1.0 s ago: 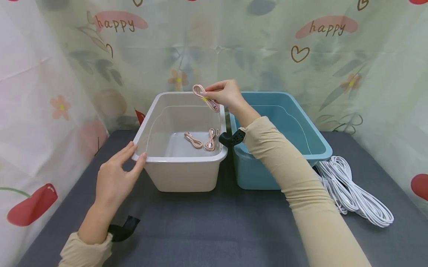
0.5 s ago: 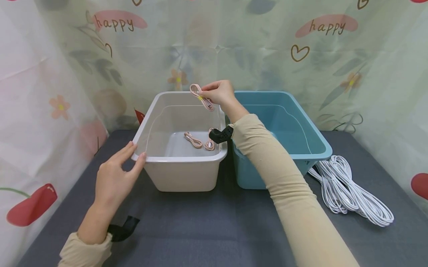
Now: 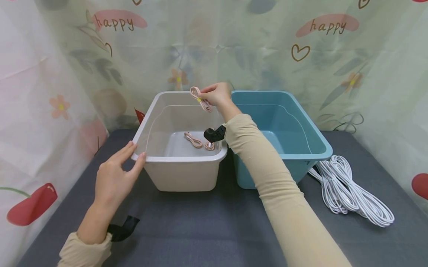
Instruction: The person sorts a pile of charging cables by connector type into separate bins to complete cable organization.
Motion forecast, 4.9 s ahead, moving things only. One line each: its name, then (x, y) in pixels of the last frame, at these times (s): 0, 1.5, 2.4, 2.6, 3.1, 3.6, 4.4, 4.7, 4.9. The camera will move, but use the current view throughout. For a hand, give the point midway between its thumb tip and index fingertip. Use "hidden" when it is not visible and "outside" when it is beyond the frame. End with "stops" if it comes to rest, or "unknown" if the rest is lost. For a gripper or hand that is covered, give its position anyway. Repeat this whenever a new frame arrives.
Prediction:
small pink cable with yellow tie: (200, 99) (200, 136) stops
left hand: (144, 149) (144, 149) (144, 148) (145, 148) (177, 141) (230, 143) (253, 151) (255, 153) (254, 155)
right hand: (200, 96) (208, 97) (241, 101) (254, 106) (291, 124) (336, 140) (354, 176) (362, 185) (363, 188)

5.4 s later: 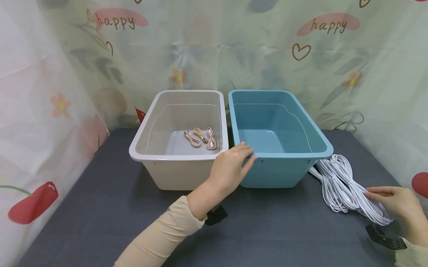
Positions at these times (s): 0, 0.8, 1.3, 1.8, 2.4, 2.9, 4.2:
coiled white cable: (355, 188) (355, 182) (355, 167) (355, 148) (347, 124) (330, 110) (289, 101)

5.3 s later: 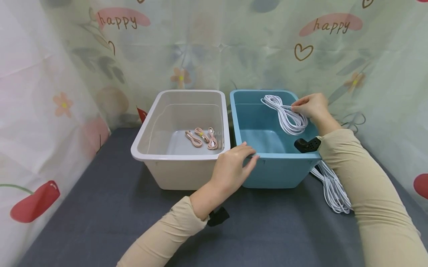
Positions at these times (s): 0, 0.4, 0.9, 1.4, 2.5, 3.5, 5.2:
coiled white cable: (284, 113) (284, 116) (275, 144) stops
right hand: (289, 108) (289, 112) (288, 111) (297, 107) (343, 141) (341, 179) unknown

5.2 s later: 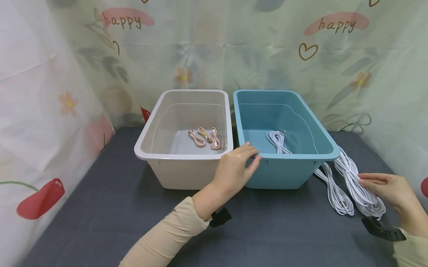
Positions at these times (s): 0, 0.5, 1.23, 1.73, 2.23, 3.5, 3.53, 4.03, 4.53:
coiled white cable: hidden hidden (361, 150) hidden hidden (326, 110) (324, 110) (309, 102) (298, 100)

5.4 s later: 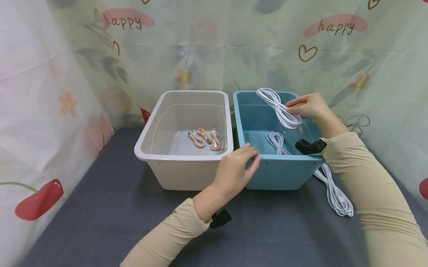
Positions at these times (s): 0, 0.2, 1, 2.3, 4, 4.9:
coiled white cable: (280, 108) (277, 111) (276, 115) (263, 143) stops
right hand: (283, 109) (281, 111) (279, 115) (297, 112) (332, 176) (333, 187)

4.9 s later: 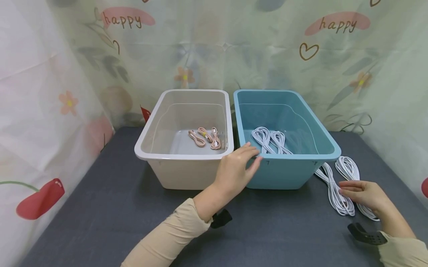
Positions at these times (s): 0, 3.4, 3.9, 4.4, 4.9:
coiled white cable: (335, 189) (352, 149) (352, 134) (351, 118) (332, 105)
right hand: (334, 186) (357, 150) unknown

